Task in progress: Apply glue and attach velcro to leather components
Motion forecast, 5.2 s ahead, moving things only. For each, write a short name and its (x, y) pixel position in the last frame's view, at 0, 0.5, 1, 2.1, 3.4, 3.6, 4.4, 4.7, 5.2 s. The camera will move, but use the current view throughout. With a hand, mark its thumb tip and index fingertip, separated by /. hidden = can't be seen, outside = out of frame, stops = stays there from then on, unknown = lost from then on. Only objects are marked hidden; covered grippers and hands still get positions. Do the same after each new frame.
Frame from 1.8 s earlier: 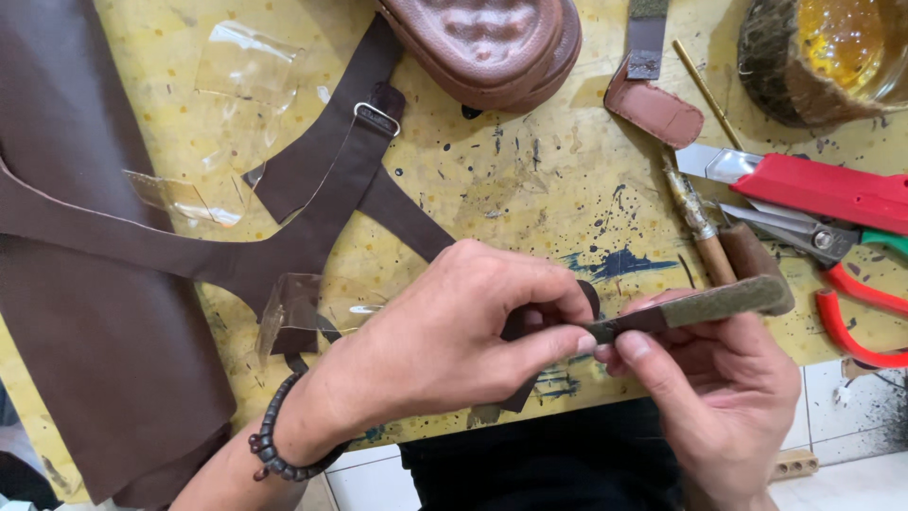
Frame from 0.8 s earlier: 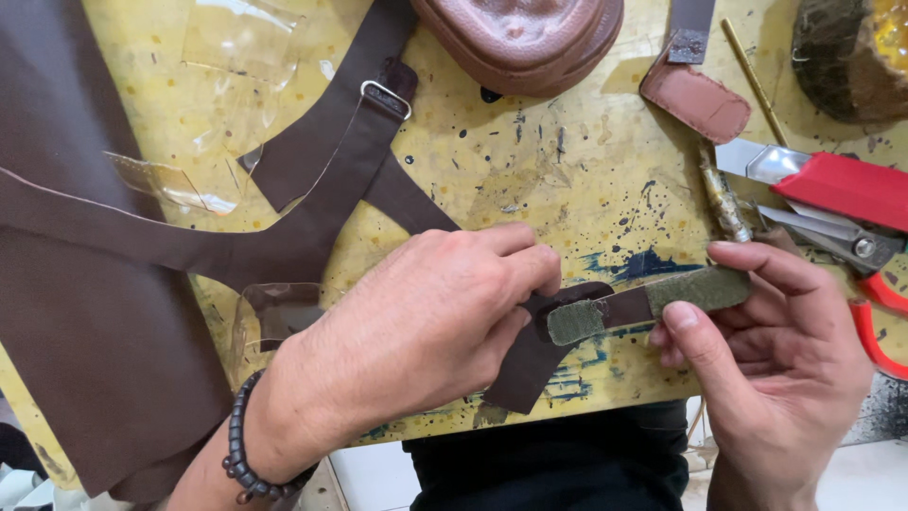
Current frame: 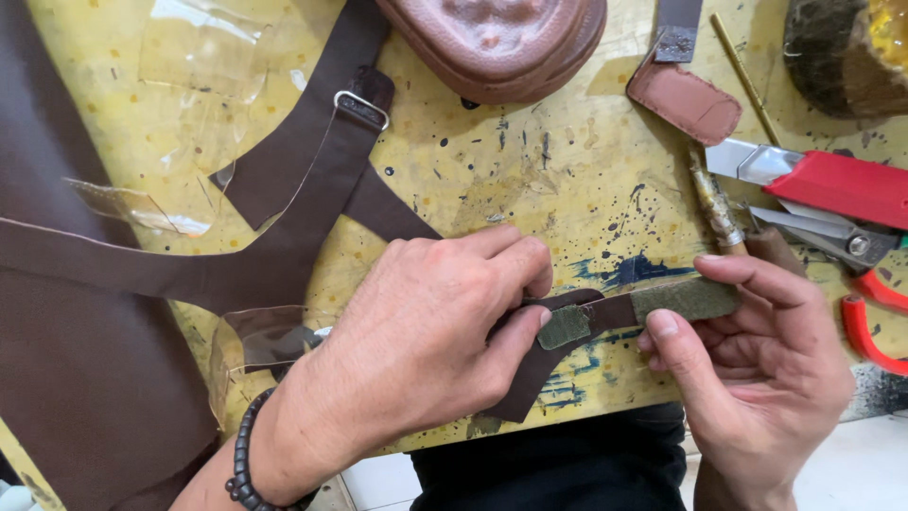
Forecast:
dark leather strap with green velcro: (636, 309) (637, 306) (636, 306) (639, 308) (651, 318) (653, 322) (649, 313) (640, 312) (640, 308)
left hand: (538, 317)/(522, 302) (552, 309)/(534, 301) (541, 306)/(534, 303) (540, 307)/(538, 303) (609, 137)/(674, 95) (616, 83)/(713, 7) (526, 306)/(545, 315) (526, 309)/(535, 320) (529, 298)/(542, 306)
right hand: (653, 307)/(713, 267) (648, 309)/(709, 264) (652, 307)/(710, 262) (656, 309)/(712, 263) (683, 330)/(742, 282) (681, 333)/(742, 283) (677, 311)/(731, 270) (664, 305)/(723, 270) (657, 309)/(724, 270)

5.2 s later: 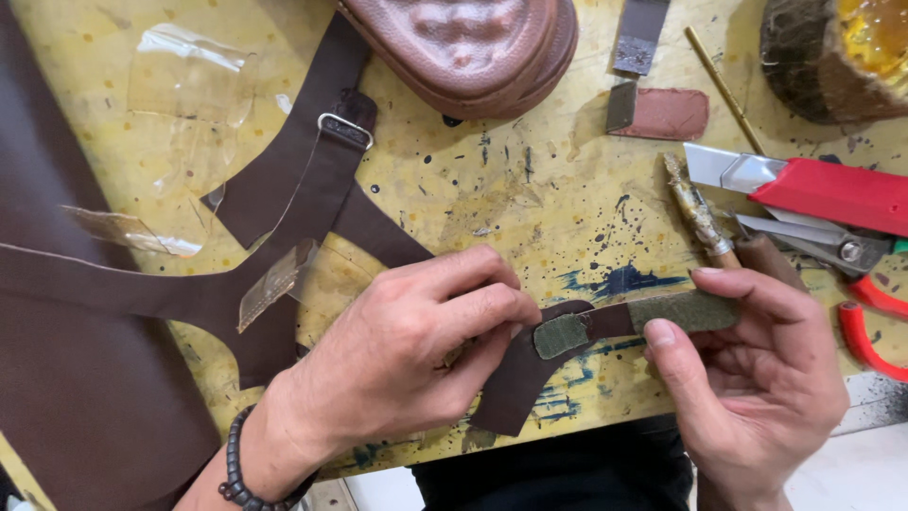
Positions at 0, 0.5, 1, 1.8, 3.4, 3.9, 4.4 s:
dark leather strap with green velcro: (631, 319) (629, 320) (634, 318) (645, 329) hidden hidden (750, 200)
left hand: (516, 313)/(529, 321) (526, 322)/(526, 325) (551, 327)/(543, 326) (594, 256)/(621, 230) unknown
right hand: (652, 319)/(718, 278) (651, 316)/(722, 281) (649, 320)/(715, 276) (671, 333)/(721, 277) outside outside unknown

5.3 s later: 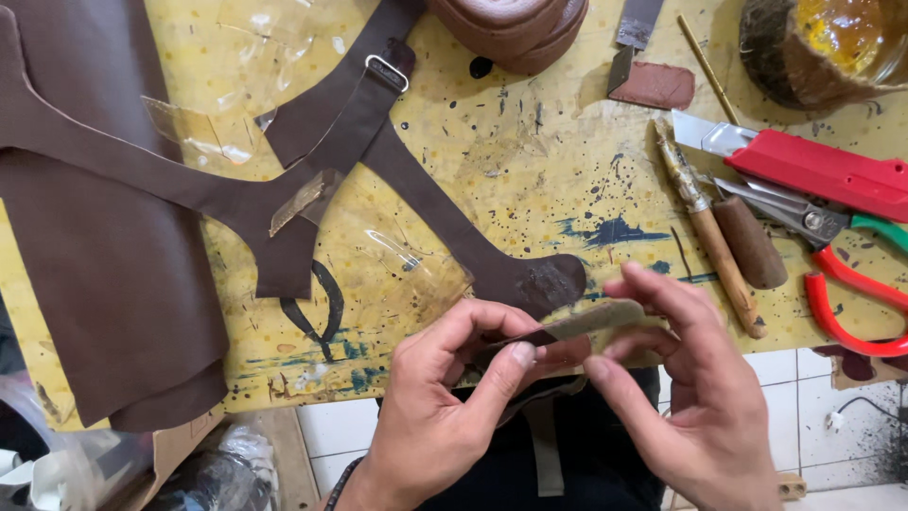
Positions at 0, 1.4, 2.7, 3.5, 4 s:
dark leather strap with green velcro: (560, 328) (651, 275) (611, 267) stops
large reddish-brown leather sandal piece: (553, 355) (534, 326) (549, 326) (547, 319) (549, 319)
left hand: (527, 347)/(528, 337) (537, 343)/(505, 314) (535, 324)/(523, 308) (529, 317)/(520, 306) (528, 317)/(519, 307)
right hand: (592, 370)/(620, 278) (691, 277)/(710, 254) (627, 254)/(642, 236) stops

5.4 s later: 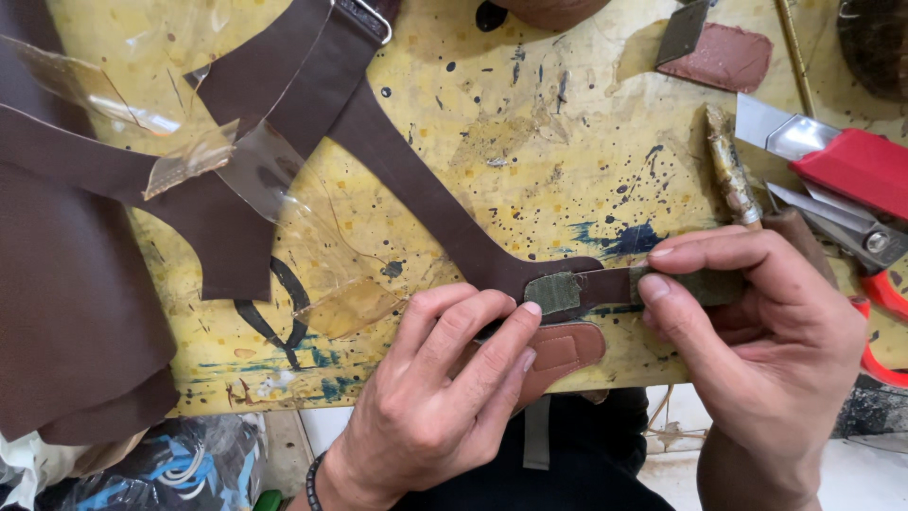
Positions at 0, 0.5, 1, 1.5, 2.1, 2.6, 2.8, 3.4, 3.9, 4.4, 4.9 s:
dark leather strap with green velcro: (629, 287) (628, 286) (627, 286) (628, 284) (628, 287) (618, 279) (615, 279) (607, 275) (579, 281) (604, 277) (562, 289)
large reddish-brown leather sandal piece: (556, 353) (559, 354) (560, 352) (568, 350) (579, 350) (564, 353) (555, 355) (557, 348) (567, 344) (564, 340) (562, 337)
left hand: (526, 347)/(526, 312) (529, 353)/(548, 298) (549, 353)/(552, 295) (575, 360)/(562, 295) (573, 350)/(571, 286) (540, 360)/(533, 319) (537, 360)/(532, 318) (529, 352)/(533, 314) (538, 363)/(545, 330) (538, 354)/(542, 327) (533, 354)/(538, 330)
right hand: (647, 275)/(668, 260) (647, 276)/(664, 263) (647, 273)/(665, 256) (645, 273)/(667, 254) (645, 275)/(666, 258) (691, 280)/(710, 260) (603, 342)/(581, 311) (601, 323)/(572, 281) (582, 283)/(591, 272) (617, 266)/(641, 258) (569, 294)/(580, 255)

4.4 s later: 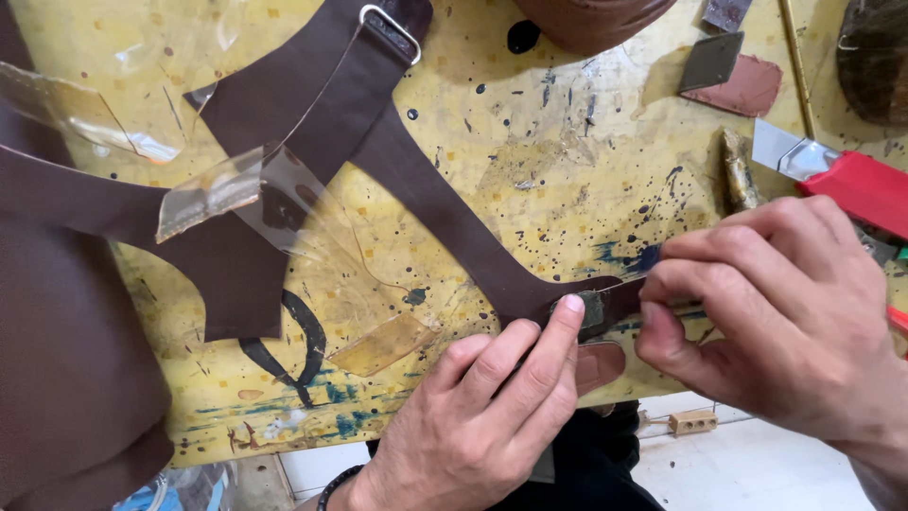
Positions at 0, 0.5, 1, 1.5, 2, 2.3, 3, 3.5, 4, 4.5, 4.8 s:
dark leather strap with green velcro: (627, 301) (585, 314) (585, 309) (622, 291) (644, 302) (632, 302) (590, 307) (585, 303) (601, 311) (642, 303) (654, 306)
large reddish-brown leather sandal piece: (593, 366) (591, 364) (589, 362) (596, 361) (603, 370) (597, 367) (594, 372) (594, 371) (593, 374) (615, 372) (613, 380)
left hand: (571, 383)/(566, 352) (567, 384)/(562, 354) (565, 382)/(562, 351) (589, 366)/(590, 323) (572, 377)/(584, 324) (569, 374)/(582, 320) (566, 375)/(582, 324) (569, 373)/(582, 324) (562, 377)/(582, 323) (581, 370)/(599, 305) (577, 371)/(600, 306)
right hand: (636, 289)/(658, 280) (597, 321)/(603, 280) (593, 315)/(601, 280) (737, 305)/(746, 308) (601, 284)/(619, 287) (604, 287)/(612, 281) (607, 314)/(621, 284) (600, 320)/(609, 292) (619, 325)/(632, 287) (647, 344)/(654, 302) (651, 354)/(639, 307)

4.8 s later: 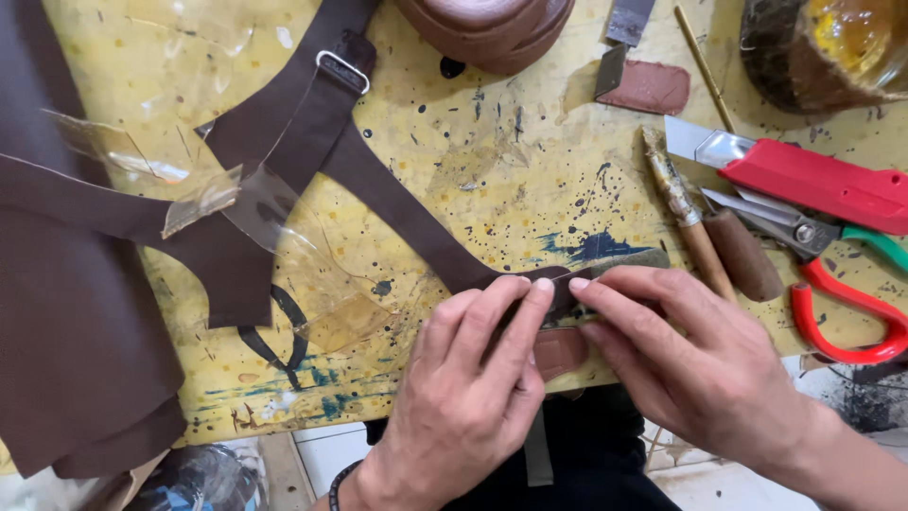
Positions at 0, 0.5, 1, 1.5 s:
large reddish-brown leather sandal piece: (558, 352) (546, 349) (537, 350) (550, 359)
left hand: (529, 348)/(540, 285) (521, 346)/(526, 294) (526, 355)/(529, 292) (530, 358)/(521, 339)
right hand: (596, 329)/(578, 285) (577, 333)/(559, 281) (568, 351)/(562, 302) (708, 309)/(719, 293)

